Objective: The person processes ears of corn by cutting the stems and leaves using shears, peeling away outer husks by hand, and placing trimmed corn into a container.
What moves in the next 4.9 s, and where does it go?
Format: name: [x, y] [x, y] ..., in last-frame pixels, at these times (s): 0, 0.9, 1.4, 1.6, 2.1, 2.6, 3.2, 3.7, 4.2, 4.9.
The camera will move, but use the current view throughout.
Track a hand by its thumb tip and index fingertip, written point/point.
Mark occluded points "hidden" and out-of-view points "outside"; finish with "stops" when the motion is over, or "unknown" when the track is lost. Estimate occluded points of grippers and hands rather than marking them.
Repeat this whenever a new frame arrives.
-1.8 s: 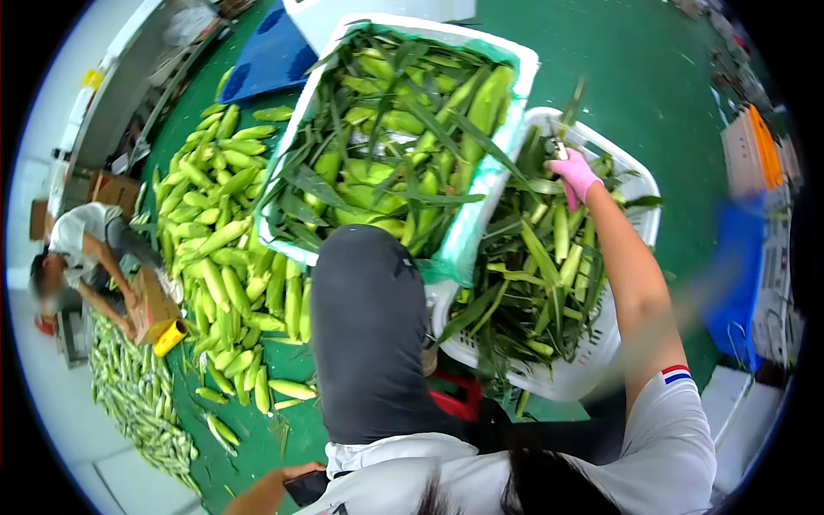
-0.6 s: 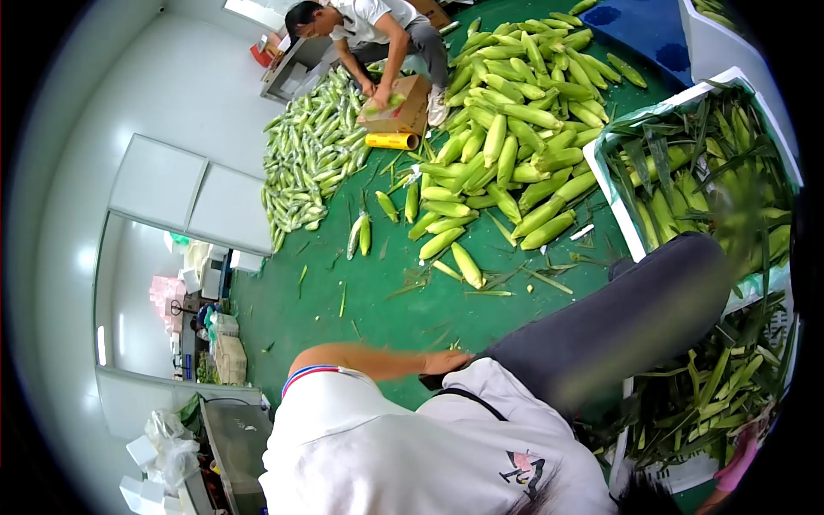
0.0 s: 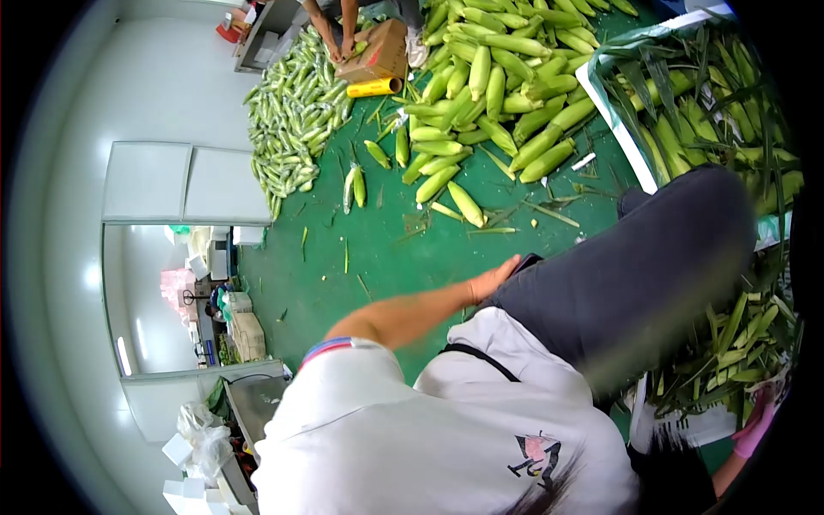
pruning shears: hidden [765, 397] hidden [753, 391] [718, 450] [723, 415] [697, 435] [704, 438] [701, 438] [708, 408]
black phone: [525, 265] [452, 318] hidden hidden hidden hidden hidden hidden hidden hidden
ear of corn: hidden hidden hidden hidden hidden hidden [717, 375] [722, 385] [726, 379] [750, 353]
left hand: [516, 259]/[531, 272] [477, 296]/[486, 304] [487, 287]/[492, 289] [505, 262]/[513, 256] [678, 99]/[677, 72] unknown

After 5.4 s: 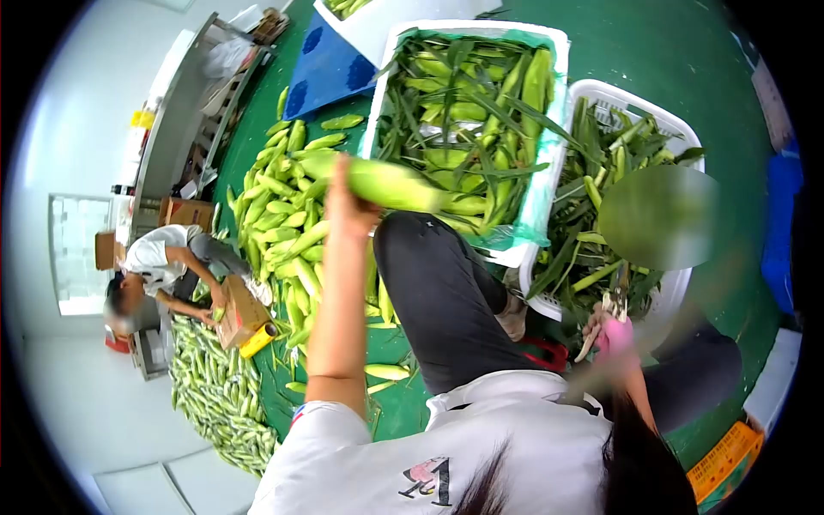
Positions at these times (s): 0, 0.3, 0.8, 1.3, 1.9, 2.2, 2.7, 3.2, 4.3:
pruning shears: [612, 309] [590, 332] [611, 316] [638, 294] [678, 288] [671, 288] [664, 290] [686, 276] [627, 275]
ear of corn: [373, 180] [260, 237] hidden hidden hidden hidden hidden hidden hidden
ear of corn: hidden hidden hidden [510, 144] [636, 256] [623, 261] [612, 237] [602, 200] [290, 195]
left hand: [343, 155]/[358, 164] [250, 249]/[256, 236] [398, 179]/[379, 169] [483, 134]/[526, 136] [638, 274]/[630, 249] [637, 270]/[622, 258] [630, 214]/[619, 209] [589, 164]/[589, 157] [268, 189]/[286, 185]
right hand: [599, 312]/[595, 310] [598, 331]/[585, 327] [604, 331]/[590, 326] [625, 321]/[620, 284] [664, 319]/[683, 263] [661, 316]/[672, 264] [658, 319]/[641, 294] [677, 296]/[664, 283] [634, 263]/[617, 270]

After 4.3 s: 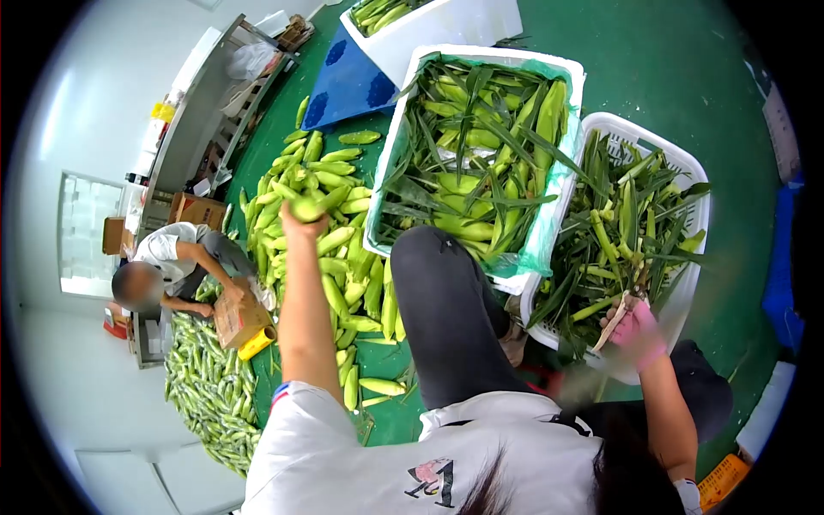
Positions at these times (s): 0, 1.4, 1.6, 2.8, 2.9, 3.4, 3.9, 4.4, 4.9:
pruning shears: [624, 309] [679, 294] [668, 298] [666, 310] [664, 315] [660, 329] [683, 298] [682, 287] [665, 293]
ear of corn: hidden [642, 259] [630, 262] [636, 274] [635, 286] [612, 271] [590, 306] [628, 298] [640, 296]
left hand: [283, 199]/[301, 196] [622, 275]/[614, 261] [612, 267]/[602, 257] [639, 300]/[632, 259] [632, 311]/[632, 265] [623, 243]/[623, 255] [593, 268]/[614, 300] [606, 318]/[625, 277] [639, 302]/[618, 304]
right hand: [632, 297]/[616, 303] [664, 318]/[689, 279] [658, 318]/[669, 295] [650, 334]/[671, 298] [650, 332]/[673, 295] [658, 357]/[633, 332] [673, 317]/[664, 305] [664, 313]/[656, 301] [648, 310]/[655, 288]

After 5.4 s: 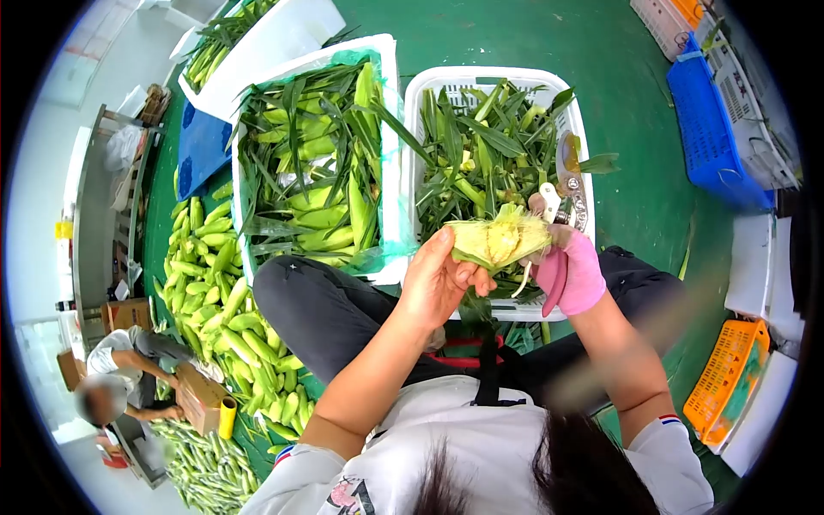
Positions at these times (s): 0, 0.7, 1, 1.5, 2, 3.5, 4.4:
pruning shears: [560, 196] [546, 206] [527, 216] [563, 235] [561, 240] [538, 241] [562, 209]
ear of corn: [496, 242] [196, 238] hidden hidden hidden hidden hidden
ear of corn: [358, 212] [358, 212] [358, 212] [384, 212] [516, 189] [486, 196] [475, 275]
left hand: [436, 223]/[475, 241] [183, 230]/[193, 228] [346, 207]/[341, 206] [364, 171]/[389, 180] [506, 235]/[497, 182] [460, 182]/[451, 171] [458, 226]/[485, 238]
right hand: [551, 235]/[530, 203] [532, 229]/[529, 207] [514, 241]/[508, 217] [547, 264]/[544, 235] [543, 273]/[561, 222] [513, 260]/[525, 233] [583, 226]/[536, 224]

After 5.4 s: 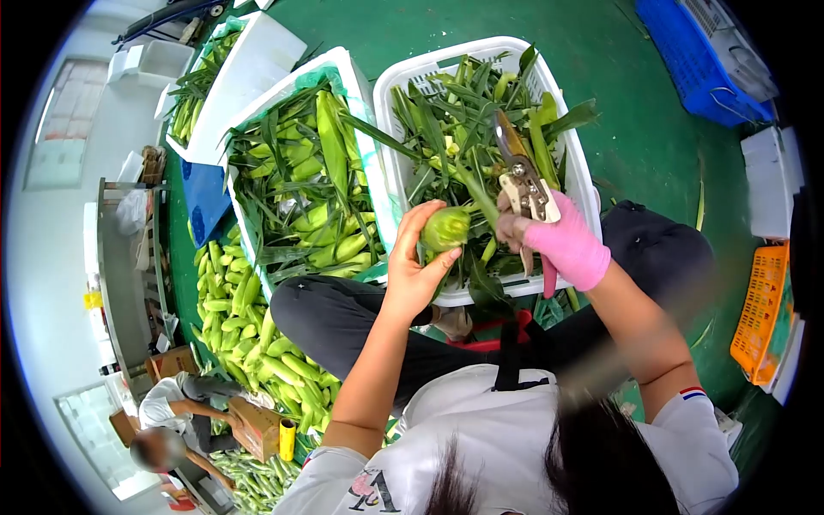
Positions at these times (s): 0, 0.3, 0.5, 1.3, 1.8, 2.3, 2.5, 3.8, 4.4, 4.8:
pruning shears: [525, 187] [505, 222] [502, 237] [535, 179] [440, 291] [505, 178] [512, 175] [541, 198] [532, 198] [536, 214]
ear of corn: [445, 230] [471, 248] [473, 265] [480, 229] [387, 255] hidden hidden hidden hidden hidden
ear of corn: [331, 140] [331, 140] [331, 140] [331, 140] [331, 140] [331, 140] [311, 130] [559, 194] [481, 162] [476, 206]
left hand: [459, 253]/[438, 204] [464, 271]/[474, 222] [464, 290]/[484, 242] [439, 219]/[453, 239] [371, 252]/[409, 256] [229, 187]/[238, 183] [349, 152]/[336, 164] [423, 230]/[414, 183] [427, 173]/[391, 137] [463, 218]/[450, 191]
right hand: [509, 226]/[503, 209] [503, 258]/[496, 231] [510, 260]/[495, 234] [520, 210]/[503, 190] [433, 321]/[416, 282] [497, 212]/[485, 191] [512, 203]/[492, 187] [532, 224]/[538, 203] [515, 242]/[517, 190] [516, 250]/[536, 184]

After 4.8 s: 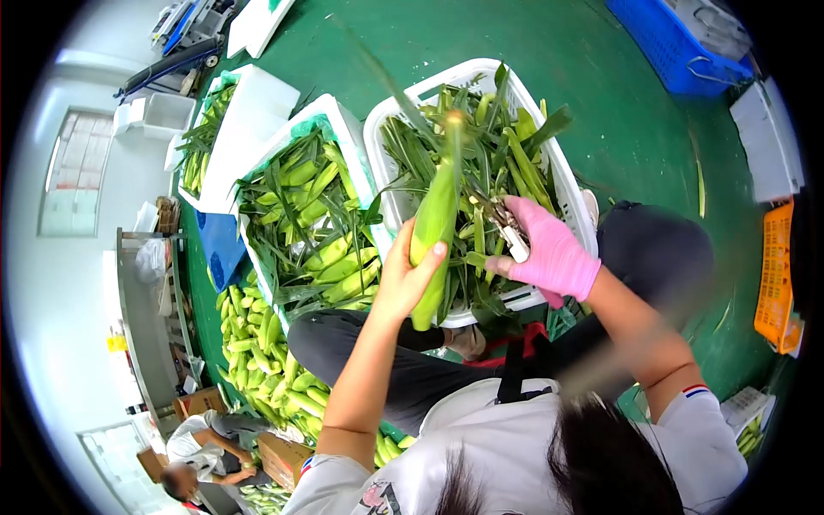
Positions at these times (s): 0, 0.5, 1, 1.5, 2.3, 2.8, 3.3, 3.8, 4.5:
pruning shears: [509, 229] [503, 238] [504, 213] [491, 205] [520, 161] [442, 310] [445, 225] [454, 221] [426, 225]
ear of corn: [435, 232] [420, 254] [433, 251] [443, 248] [457, 228] [452, 270] hidden hidden hidden
left hand: [441, 243]/[431, 220] [427, 260]/[428, 235] [440, 280]/[435, 237] [453, 270]/[435, 223] [389, 220]/[414, 236] [432, 264]/[471, 274] [223, 351]/[227, 349] [313, 202]/[324, 197] [321, 281]/[298, 292]
right hand: [493, 266]/[507, 200] [497, 279]/[486, 270] [495, 258]/[488, 246] [477, 247]/[468, 232] [517, 191]/[502, 180] [443, 320]/[426, 298] [431, 248]/[430, 232] [442, 248]/[442, 232] [422, 252]/[425, 244]

